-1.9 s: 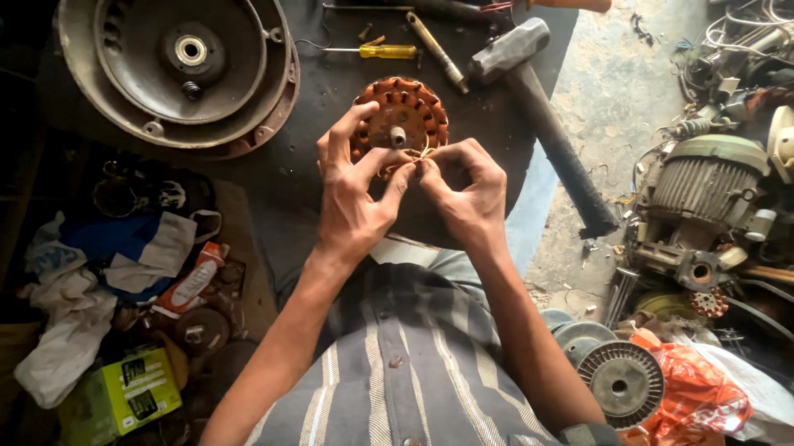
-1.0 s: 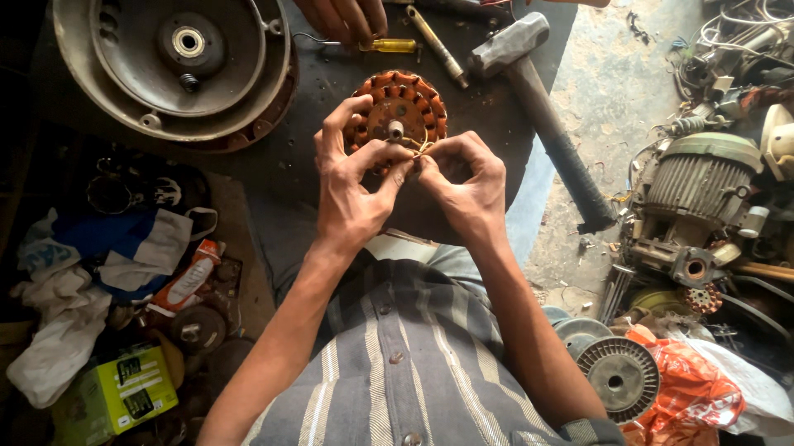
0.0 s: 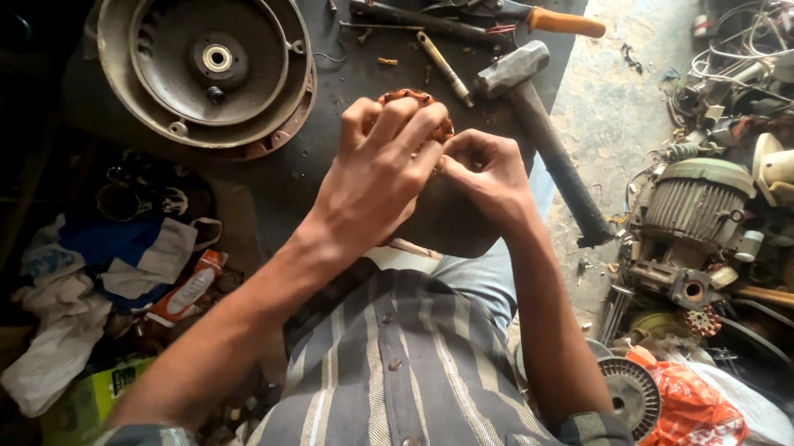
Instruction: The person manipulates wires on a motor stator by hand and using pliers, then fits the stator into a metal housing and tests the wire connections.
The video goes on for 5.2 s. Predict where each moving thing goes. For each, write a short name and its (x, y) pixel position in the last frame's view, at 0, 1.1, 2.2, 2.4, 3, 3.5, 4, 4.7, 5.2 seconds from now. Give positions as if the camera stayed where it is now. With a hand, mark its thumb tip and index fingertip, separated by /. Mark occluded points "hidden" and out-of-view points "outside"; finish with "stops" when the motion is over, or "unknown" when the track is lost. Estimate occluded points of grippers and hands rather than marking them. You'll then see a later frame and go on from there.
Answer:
left hand: (420, 169)/(435, 141) (421, 166)/(438, 147) (414, 182)/(413, 163) (413, 184)/(411, 164) (415, 187)/(415, 174) (414, 188)/(412, 176) (421, 187)/(416, 173) (420, 191)/(414, 179) (417, 189)/(410, 179)
right hand: (440, 161)/(440, 156) (438, 169)/(443, 156) (429, 176)/(434, 163) (428, 178)/(433, 167) (429, 175)/(434, 166) (427, 177)/(432, 166) (433, 179)/(440, 176) (433, 178)/(435, 169) (435, 179)/(445, 177)

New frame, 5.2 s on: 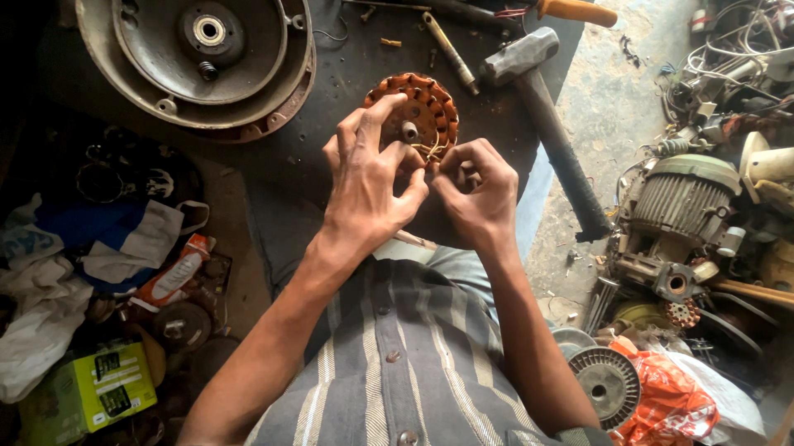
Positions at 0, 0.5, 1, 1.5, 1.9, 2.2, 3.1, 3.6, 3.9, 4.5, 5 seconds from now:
short red wire piece: hidden hidden hidden hidden hidden hidden hidden hidden hidden (450, 154) (483, 154)
left hand: (419, 178)/(412, 168) (423, 181)/(417, 172) (419, 171)/(408, 162) (419, 177)/(410, 170) (425, 188)/(415, 182) (430, 193)/(421, 184) (426, 158)/(424, 146) stops
right hand: (438, 169)/(448, 166) (434, 167)/(434, 156) (429, 166)/(435, 157) (432, 165)/(441, 161) (441, 174)/(443, 166) (435, 172)/(433, 172) (451, 158)/(453, 142) (447, 149)/(456, 148) (454, 143)/(468, 162) (460, 158)/(464, 155) (494, 163)/(500, 160)

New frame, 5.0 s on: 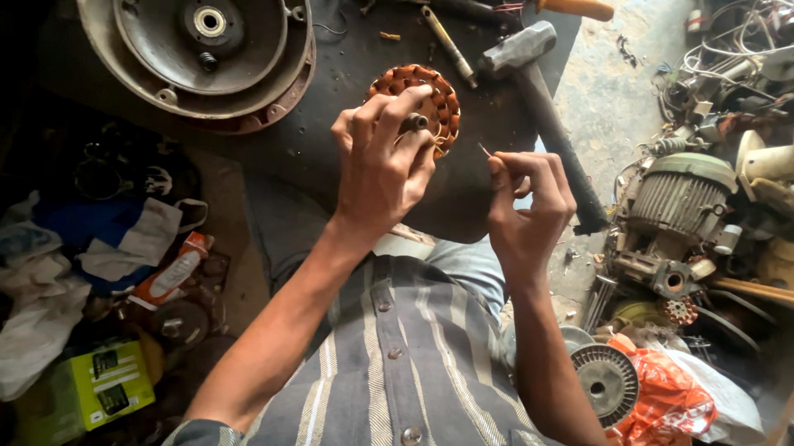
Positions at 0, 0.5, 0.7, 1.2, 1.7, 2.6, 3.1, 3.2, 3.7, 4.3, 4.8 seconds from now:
short red wire piece: (485, 151) (471, 157) (480, 145) hidden hidden hidden (491, 106) (491, 106) (492, 116) stops
left hand: (429, 153)/(425, 139) (422, 157)/(422, 144) (417, 161)/(414, 147) (418, 168)/(410, 154) (428, 147)/(418, 137) (430, 156)/(423, 146) (427, 165)/(416, 142) (433, 159)/(420, 137) (425, 147)/(416, 142) (404, 151)/(396, 128) (413, 159)/(405, 147)
right hand: (496, 160)/(501, 157) (482, 155)/(485, 155) (490, 142)/(494, 144) (490, 119)/(497, 123) (491, 119)/(498, 120) (489, 117)/(496, 120) (494, 115)/(500, 109) (493, 120)/(498, 112) (501, 124)/(513, 102) (494, 126)/(507, 109) (494, 126)/(505, 112)

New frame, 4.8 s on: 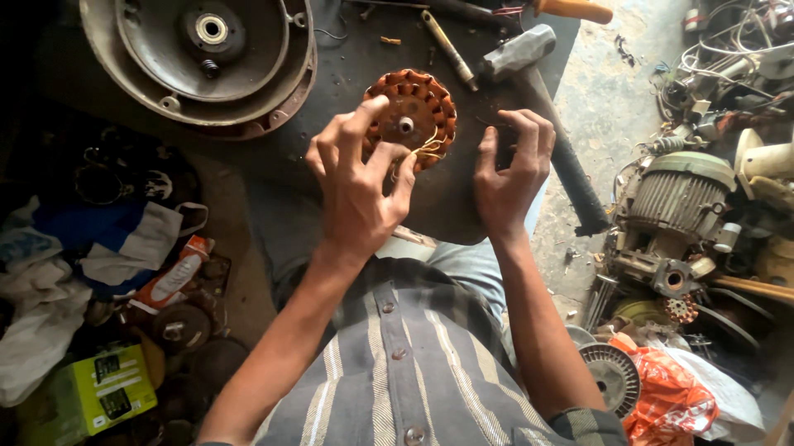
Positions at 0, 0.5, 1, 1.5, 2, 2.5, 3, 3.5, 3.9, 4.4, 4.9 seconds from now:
left hand: (411, 164)/(403, 152) (426, 185)/(417, 173) (430, 182)/(419, 161) (421, 171)/(416, 155) (421, 170)/(413, 164) (419, 170)/(413, 163) (417, 171)/(407, 161) (423, 166)/(416, 154) stops
right hand: (493, 129)/(504, 115) (440, 172)/(447, 159) (446, 166)/(431, 152) (436, 160)/(433, 152) (435, 172)/(434, 156) (430, 161)/(432, 156) (433, 166)/(453, 140) (451, 151)/(443, 140) (450, 150)/(443, 138) (440, 167)/(435, 147) (445, 172)/(432, 151)

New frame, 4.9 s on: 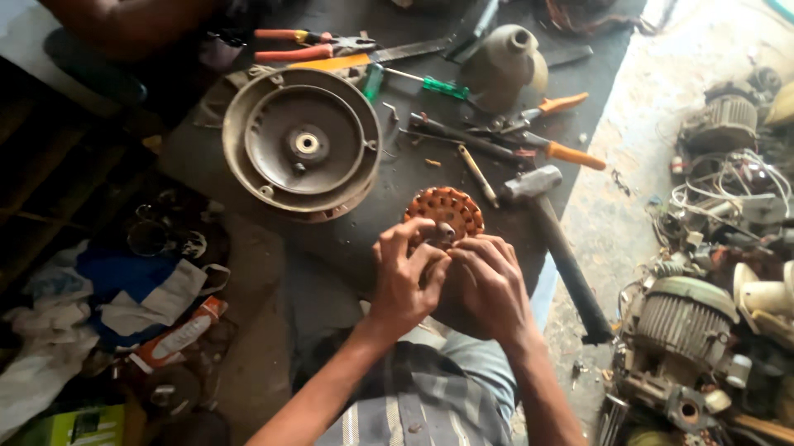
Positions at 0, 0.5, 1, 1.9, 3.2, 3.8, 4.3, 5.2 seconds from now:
copper-wound motor stator: (444, 222) (449, 230) (448, 235) (448, 220) (458, 206) stops
red-handled combination pliers: (318, 45) (318, 45) (286, 50) (405, 314) (475, 296) (473, 294) stops
left hand: (448, 263)/(442, 255) (462, 283)/(446, 249) (465, 295)/(448, 259) (363, 252)/(385, 252) (456, 247)/(457, 236) (458, 248)/(462, 235) (459, 248)/(459, 239) (455, 246)/(455, 237)
right hand: (462, 268)/(453, 250) (375, 79)/(374, 70) (285, 64)/(293, 40) (420, 387)/(463, 359) (482, 324)/(463, 329) (472, 317)/(457, 319) (475, 312)/(453, 308) (468, 318)/(452, 309)

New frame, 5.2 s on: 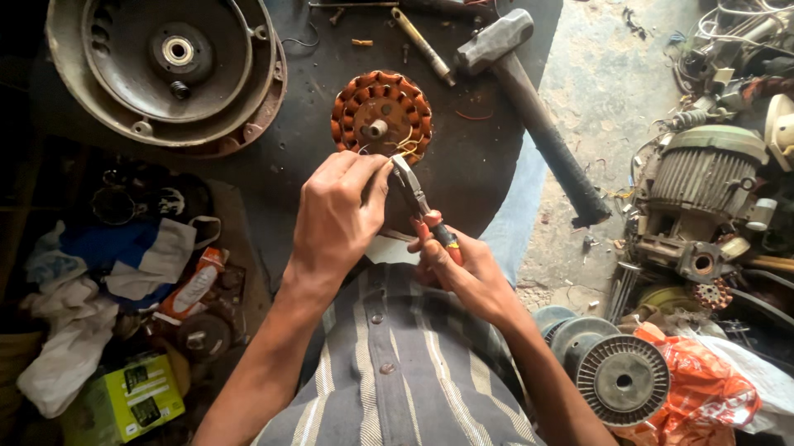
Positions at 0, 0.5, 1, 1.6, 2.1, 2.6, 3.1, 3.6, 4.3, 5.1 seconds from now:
red-handled combination pliers: (427, 214) (421, 214) (423, 212) (433, 211) (437, 210) (431, 214) (429, 214) (423, 223) (467, 146) (465, 138)
left hand: (387, 170)/(384, 158) (379, 171)/(376, 160) (383, 174)/(380, 163) (387, 178)/(384, 164) (392, 170)/(388, 165) (389, 175)/(381, 169) (381, 183)/(374, 173) (379, 186)/(376, 176) (396, 166)/(387, 161) (381, 187)/(375, 179)
right hand: (428, 244)/(417, 234) (424, 247)/(413, 231) (427, 243)/(417, 232) (435, 240)/(426, 238) (440, 237)/(431, 244) (433, 244)/(425, 243) (429, 248)/(425, 244) (423, 256)/(420, 242) (463, 185)/(483, 163) (412, 164)/(400, 149)

